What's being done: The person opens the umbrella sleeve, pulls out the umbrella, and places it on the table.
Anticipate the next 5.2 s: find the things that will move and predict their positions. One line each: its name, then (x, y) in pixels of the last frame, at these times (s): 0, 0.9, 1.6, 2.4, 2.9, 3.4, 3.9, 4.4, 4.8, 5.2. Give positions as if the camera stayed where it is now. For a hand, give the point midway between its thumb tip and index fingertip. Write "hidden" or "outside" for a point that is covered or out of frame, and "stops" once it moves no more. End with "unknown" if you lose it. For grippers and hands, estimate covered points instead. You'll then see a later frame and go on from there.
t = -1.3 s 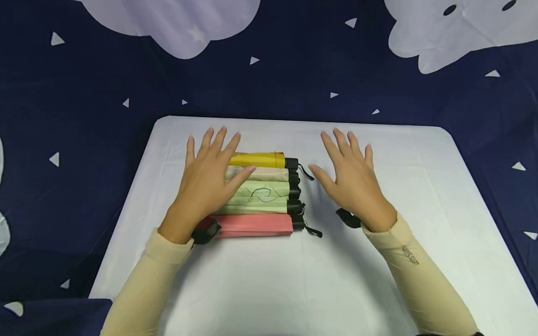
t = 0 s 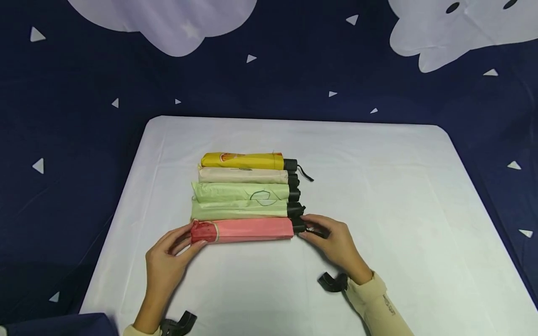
pink watermelon umbrella sleeve: (243, 230) (255, 225) (273, 221) (246, 224) (230, 227) (208, 239) (197, 255) (207, 259) (211, 262) (214, 253)
black and pink folded umbrella: (298, 225) (323, 225) (353, 224) (343, 228) (337, 232) (330, 240) (347, 254) (343, 258) (343, 258) (338, 260)
left hand: (198, 234) (204, 227) (227, 221) (201, 224) (185, 227) (164, 238) (158, 255) (172, 259) (174, 255) (174, 255)
right hand: (302, 228) (318, 226) (340, 223) (349, 225) (360, 229) (374, 236) (397, 250) (388, 255) (387, 253) (388, 250)

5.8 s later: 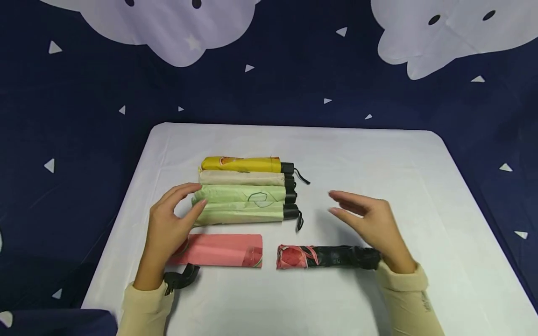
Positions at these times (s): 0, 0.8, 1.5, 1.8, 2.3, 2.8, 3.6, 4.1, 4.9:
light green umbrella sleeve: (237, 213) (237, 212) (236, 212) (237, 211) (237, 212) (235, 210) (263, 214) (259, 220) (248, 217)
black and green folded umbrella: (291, 211) (291, 210) (291, 210) (290, 210) (291, 211) (292, 210) (339, 219) (335, 223) (333, 219)
left hand: (203, 195) (199, 206) (201, 210) (202, 209) (202, 210) (197, 207) (217, 207) (217, 220) (204, 217)
right hand: (333, 204) (294, 212) (293, 212) (293, 212) (293, 213) (296, 209) (332, 220) (330, 225) (339, 218)

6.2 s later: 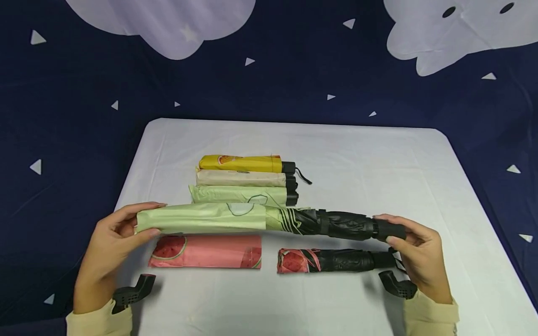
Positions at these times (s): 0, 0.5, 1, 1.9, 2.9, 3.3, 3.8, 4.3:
light green umbrella sleeve: (201, 218) (198, 220) (208, 222) (214, 227) stops
black and green folded umbrella: (332, 224) (344, 229) (338, 231) (334, 237) (329, 238) stops
left hand: (156, 220) (157, 222) (172, 222) (181, 224) (202, 186) (202, 192) (202, 199) (203, 201)
right hand: (388, 228) (400, 233) (388, 232) (381, 232) (298, 194) (296, 197) stops

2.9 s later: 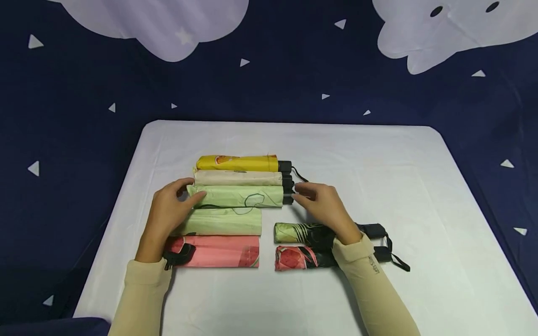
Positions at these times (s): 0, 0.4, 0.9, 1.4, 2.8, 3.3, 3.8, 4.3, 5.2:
light green umbrella sleeve: (235, 196) (236, 196) (236, 197) (236, 197) (253, 214) (257, 219) (249, 217) (242, 211) (213, 207)
black and green folded umbrella: (288, 198) (288, 197) (288, 197) (288, 199) (324, 213) (329, 217) (327, 216) (330, 213) (324, 210)
left hand: (199, 186) (199, 192) (200, 199) (201, 201) (209, 214) (214, 222) (206, 221) (200, 214) (170, 210)
right hand: (295, 192) (292, 195) (292, 197) (291, 198) (319, 213) (322, 219) (324, 216) (337, 211) (359, 208)

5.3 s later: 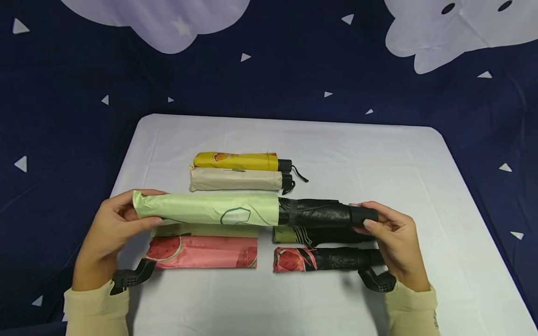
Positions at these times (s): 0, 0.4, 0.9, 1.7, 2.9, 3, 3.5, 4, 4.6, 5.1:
light green umbrella sleeve: (206, 209) (195, 199) (202, 195) (212, 197) (214, 216) stops
black and green folded umbrella: (324, 213) (331, 208) (344, 212) (332, 213) (327, 230) stops
left hand: (161, 210) (150, 202) (160, 196) (175, 196) (171, 195) (167, 195) (175, 178) (194, 174) (194, 174) (197, 178)
right hand: (365, 212) (389, 213) (395, 213) (376, 212) (372, 215) (371, 216) (362, 194) (298, 184) (292, 184) (293, 186)

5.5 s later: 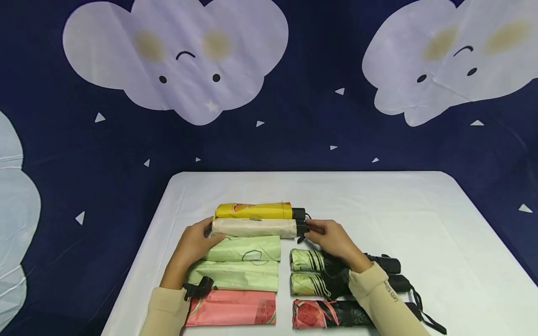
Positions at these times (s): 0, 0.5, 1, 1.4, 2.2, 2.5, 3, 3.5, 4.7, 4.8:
cream umbrella sleeve: (254, 228) (254, 227) (254, 224) (252, 220) (264, 230) (264, 237) (266, 241) (268, 239) (258, 227) (255, 226)
black folded umbrella: (302, 228) (302, 227) (303, 223) (306, 221) (333, 235) (335, 239) (335, 244) (339, 239) (340, 226) (340, 226)
left hand: (221, 225) (221, 226) (221, 223) (215, 218) (220, 223) (220, 234) (222, 239) (225, 239) (208, 229) (206, 229)
right hand: (307, 228) (306, 229) (306, 225) (311, 218) (329, 233) (329, 240) (328, 245) (334, 239) (366, 224) (369, 224)

